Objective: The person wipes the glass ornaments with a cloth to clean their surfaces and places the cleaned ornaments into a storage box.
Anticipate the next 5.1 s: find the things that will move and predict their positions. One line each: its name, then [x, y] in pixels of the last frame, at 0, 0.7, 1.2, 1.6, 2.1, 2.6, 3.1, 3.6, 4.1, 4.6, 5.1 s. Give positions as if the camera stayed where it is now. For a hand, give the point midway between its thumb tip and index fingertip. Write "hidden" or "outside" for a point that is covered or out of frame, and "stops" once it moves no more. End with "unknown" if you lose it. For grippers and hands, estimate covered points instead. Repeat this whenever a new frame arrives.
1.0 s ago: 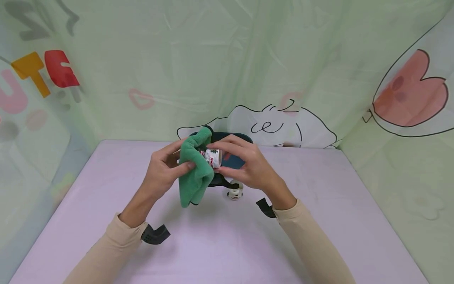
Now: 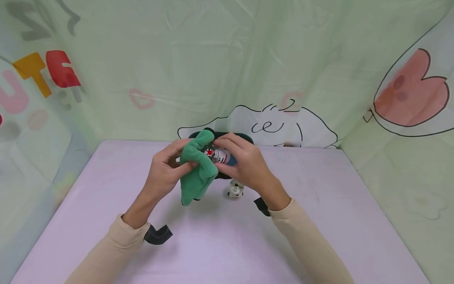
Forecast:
snow globe with red figure: [216, 154] [213, 153] [214, 148] [213, 147] [213, 146] [221, 140] [219, 144] [216, 150] [216, 150] [215, 148] [223, 143]
left hand: [208, 153] [211, 153] [204, 147] [204, 144] [207, 150] [208, 150] [206, 148] [204, 145] [206, 148] [205, 148] [207, 153]
right hand: [223, 154] [221, 155] [225, 147] [223, 148] [223, 146] [230, 140] [229, 144] [224, 153] [225, 153] [224, 149] [231, 143]

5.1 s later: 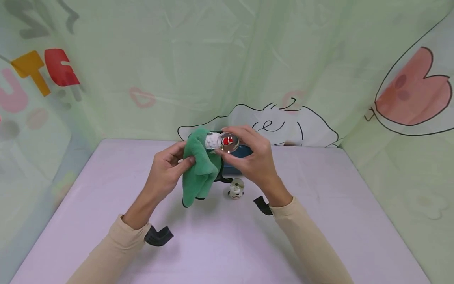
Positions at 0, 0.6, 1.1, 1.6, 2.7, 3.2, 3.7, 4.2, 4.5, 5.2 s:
green cleaning cloth: [199, 166] [200, 168] [199, 167] [194, 165] [184, 177] [173, 179] [166, 180] [162, 181] [158, 182] [148, 188]
snow globe with red figure: [223, 142] [224, 141] [221, 146] [218, 147] [219, 151] [214, 146] [210, 144] [208, 141] stops
left hand: [207, 152] [209, 152] [206, 150] [202, 147] [196, 159] [186, 162] [180, 164] [176, 163] [172, 165] [163, 170]
right hand: [232, 142] [232, 142] [229, 146] [230, 149] [228, 150] [223, 144] [219, 141] [217, 140] stops

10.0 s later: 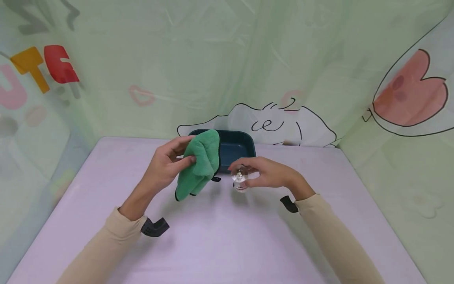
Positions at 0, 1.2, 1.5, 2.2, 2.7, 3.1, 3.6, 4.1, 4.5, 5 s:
snow globe with white figure: [240, 178] [227, 151] [222, 149] [218, 142] [217, 146] stops
left hand: [208, 149] [219, 145] [219, 147] [213, 141] [214, 146] [216, 149] [215, 147] [211, 143] [212, 143] [216, 148]
right hand: [245, 179] [233, 152] [232, 151] [236, 146] [235, 149] [234, 147] [232, 149] stops

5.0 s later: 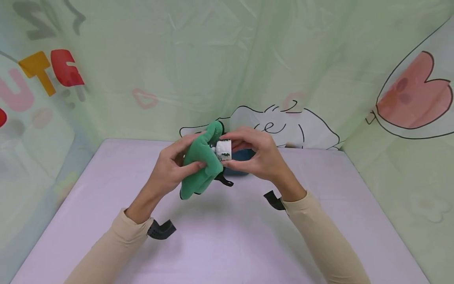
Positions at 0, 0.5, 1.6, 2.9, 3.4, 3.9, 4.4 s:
left hand: [217, 150] [218, 154] [210, 146] [218, 152] [217, 152] [212, 146] [211, 143]

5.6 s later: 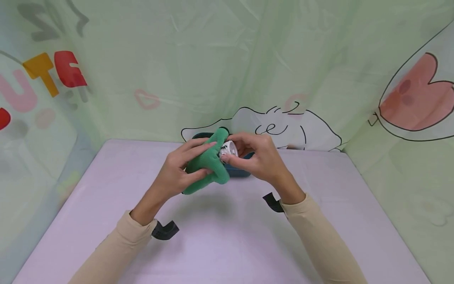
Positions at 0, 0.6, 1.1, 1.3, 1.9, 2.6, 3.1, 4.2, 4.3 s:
left hand: [224, 158] [217, 152] [213, 146] [213, 145] [216, 149] [224, 157] [218, 150] [213, 145] [213, 146]

